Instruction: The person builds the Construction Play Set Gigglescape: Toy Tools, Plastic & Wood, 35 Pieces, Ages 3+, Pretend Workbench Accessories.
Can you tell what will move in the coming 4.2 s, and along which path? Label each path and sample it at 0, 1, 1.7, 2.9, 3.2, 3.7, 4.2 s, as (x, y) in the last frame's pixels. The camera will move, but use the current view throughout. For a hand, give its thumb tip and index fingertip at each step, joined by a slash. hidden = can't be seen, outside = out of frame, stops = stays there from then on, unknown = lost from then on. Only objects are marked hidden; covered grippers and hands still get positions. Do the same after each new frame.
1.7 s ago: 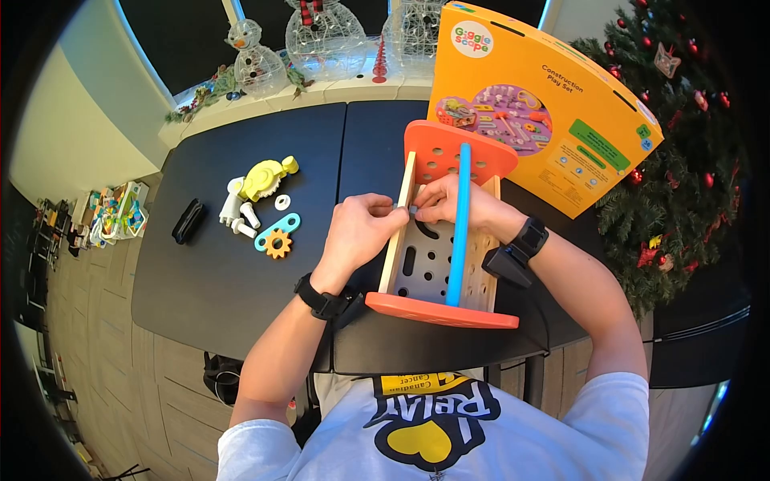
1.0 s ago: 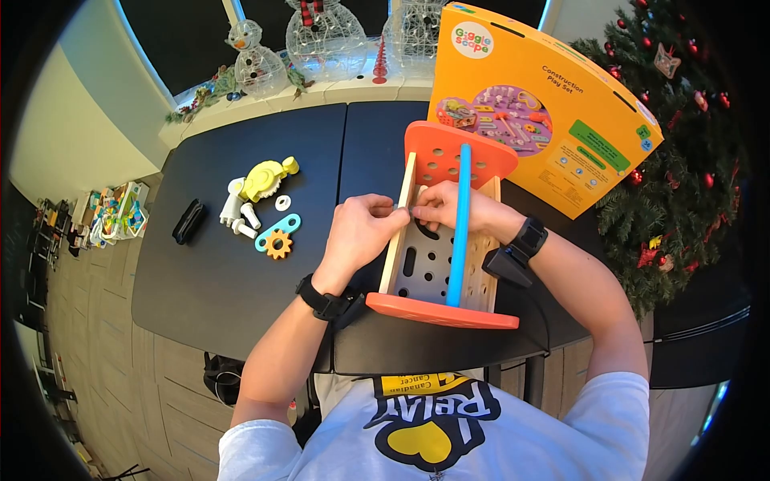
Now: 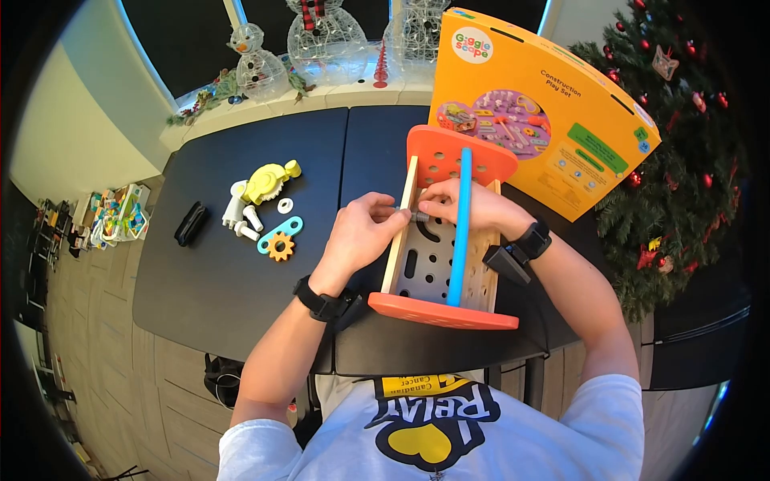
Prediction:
wooden toy toolbox with orange ends: (448, 237) (431, 229) (412, 218) (432, 171) (428, 180) (424, 185) (422, 187)
gray toy bolt: (403, 213) (426, 205) hidden (468, 185) (460, 205) (458, 218) (456, 219)
left hand: (405, 213)/(390, 204) (345, 253)/(336, 220) (308, 180)/(336, 224) (348, 222)/(338, 163) (350, 233)/(343, 181) (345, 239)/(346, 193) (329, 239)/(336, 201)
right hand: (419, 206)/(424, 210) (521, 168)/(521, 174) (492, 169)/(470, 178) (502, 219)/(514, 155) (491, 235)/(517, 157) (486, 241)/(514, 165) (494, 231)/(514, 167)

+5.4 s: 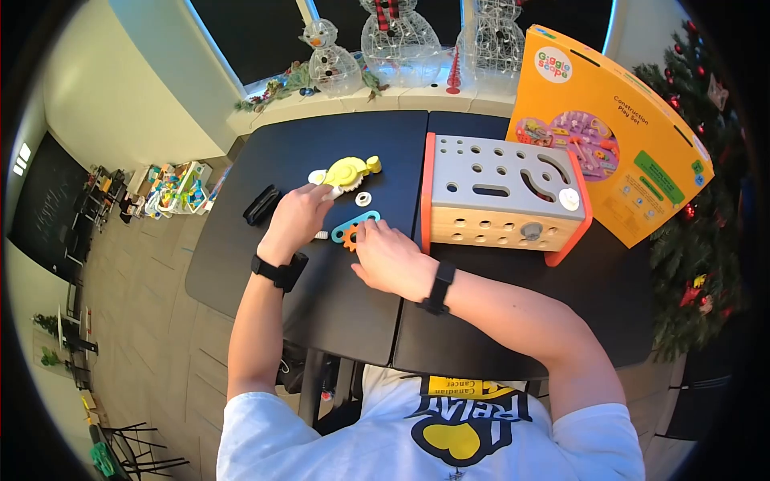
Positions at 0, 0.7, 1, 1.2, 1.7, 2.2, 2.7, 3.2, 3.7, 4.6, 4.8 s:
orange toy gear: (353, 238) (351, 240) (352, 245) (353, 241) (414, 270) (487, 253) (497, 243) (503, 236) (508, 233) (497, 231) (519, 247)
white toy bolt: hidden (336, 225) (337, 235) (345, 247) (411, 267) (482, 243) (485, 235) (488, 239) (491, 239) (496, 237) (526, 251)
gray toy bolt: (532, 231) (532, 231) (532, 231) (532, 231) (532, 231) (532, 231) (532, 231) (534, 230) (534, 228) (538, 224) (553, 224)
left hand: (330, 201)/(329, 191) (334, 231)/(328, 216) (345, 244)/(340, 224) (359, 253)/(347, 226) (407, 282)/(405, 257) (471, 266)/(472, 246) (487, 259)/(502, 195) (487, 253)/(501, 197) (486, 243)/(497, 199) (449, 181)/(447, 164) (466, 222)/(457, 194)
right hand: (360, 264)/(370, 243) (364, 246)/(362, 228) (358, 256)/(357, 233) (361, 262)/(357, 232) (421, 292)/(418, 259) (478, 268)/(489, 252) (486, 258)/(497, 246) (490, 246)/(495, 235) (491, 245)/(500, 230) (575, 210)/(575, 176) (581, 203)/(574, 168)

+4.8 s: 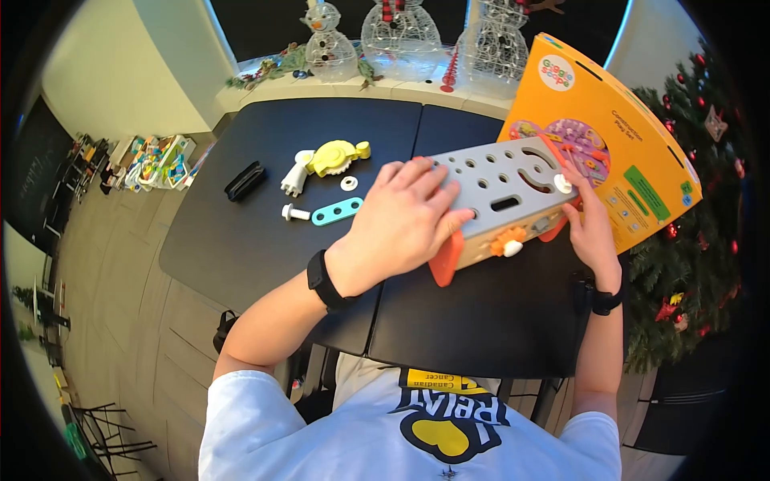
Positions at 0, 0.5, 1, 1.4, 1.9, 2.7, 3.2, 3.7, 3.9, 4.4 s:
wooden toy toolbox with orange ends: (496, 202) (492, 207) (494, 210) (493, 208) (495, 208) (496, 200) (495, 207) (485, 218) stops
orange toy gear: (509, 242) (515, 246) (514, 248) (516, 248) (512, 248) (505, 210) (494, 217) (476, 256) stops
white toy bolt: (513, 248) (520, 252) (519, 254) (521, 254) (517, 253) (510, 213) (500, 223) (478, 266) stops
white toy bolt: (295, 213) (296, 216) (297, 219) (373, 203) (419, 198) hidden hidden (398, 188) stops
gray toy bolt: (540, 225) (547, 226) (547, 229) (547, 227) (545, 229) (542, 197) (539, 209) (522, 251) stops
left hand: (458, 213)/(451, 184) (354, 188)/(357, 175) (285, 224)/(290, 211) (366, 218)/(367, 200) (419, 215)/(418, 190) (437, 261)/(424, 149) (425, 262)/(424, 156) (378, 196)/(383, 142) (324, 162)/(313, 137) (300, 165)/(309, 149)
right hand: (569, 208)/(566, 173) (569, 209)/(564, 173) (570, 210)/(566, 173) (569, 210)/(566, 173) (570, 211)/(568, 174) (566, 222)/(564, 201) (564, 237)/(567, 211) (544, 266)/(560, 217) stops

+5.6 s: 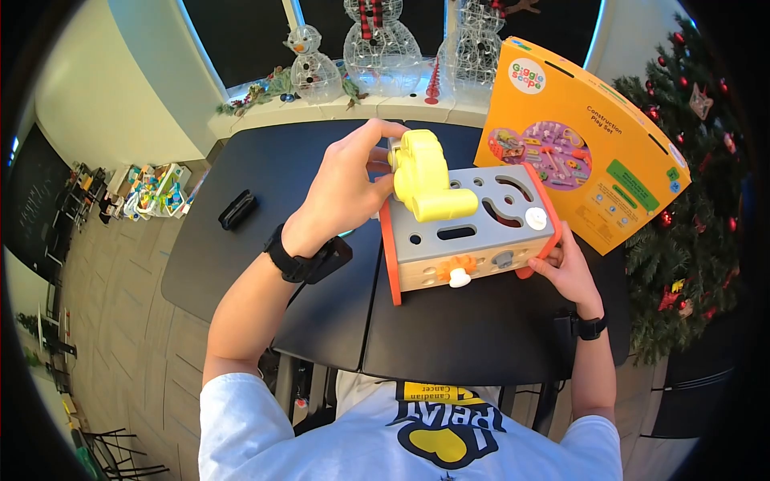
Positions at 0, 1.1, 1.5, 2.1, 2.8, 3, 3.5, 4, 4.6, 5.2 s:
orange toy gear: (456, 268) (455, 268) (455, 242) (427, 183) stops
white toy bolt: (458, 278) (458, 276) (459, 249) (427, 174) stops
white toy bolt: hidden (374, 208) (378, 215) (386, 227) (378, 231) (378, 231) hidden hidden (376, 230) (377, 232)
yellow toy circular saw: (420, 174) (416, 176) (405, 124) (387, 142) (388, 149) stops
white toy nut: (333, 207) (333, 207) (333, 207) (334, 206) (335, 205) (333, 193) (409, 228) (419, 239) (406, 239) (401, 229)
gray toy bolt: (503, 259) (503, 258) (506, 233) (475, 180) stops
left hand: (400, 175)/(403, 138) (374, 274)/(415, 286) (383, 256)/(420, 254) (374, 237)/(400, 193) (335, 209)/(342, 200) (335, 199)/(342, 187) (400, 252)/(401, 239) (404, 256)/(406, 243) (367, 229)/(367, 224) (365, 230)/(367, 228)
right hand: (529, 260)/(540, 222) (521, 284)/(521, 262) (525, 273)/(525, 252) (527, 259)/(529, 236) (520, 261)/(522, 239) (485, 262)/(479, 238) (427, 243)/(407, 210) (428, 247)/(418, 227) (405, 251)/(407, 235) (405, 233)/(397, 224)

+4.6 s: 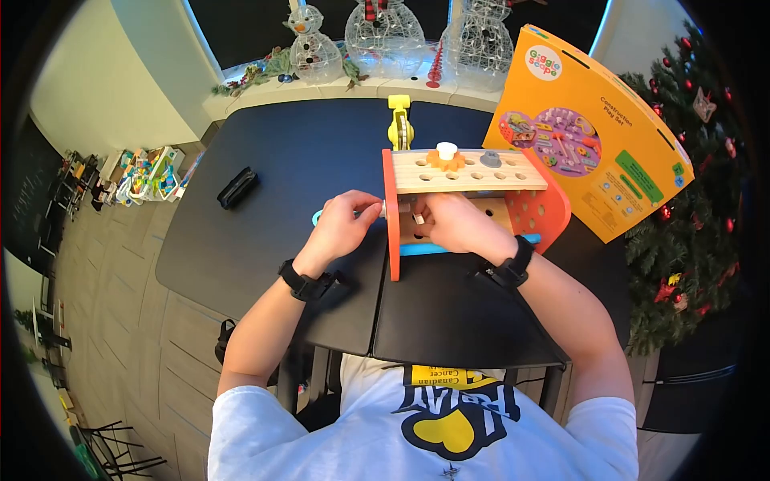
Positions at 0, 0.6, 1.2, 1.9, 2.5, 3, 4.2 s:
right hand: (418, 230)/(419, 213) (416, 213)/(408, 203) (416, 213)/(407, 202) (422, 218)/(408, 205) (417, 215)/(408, 202) (408, 215)/(403, 203) (415, 214)/(410, 204)

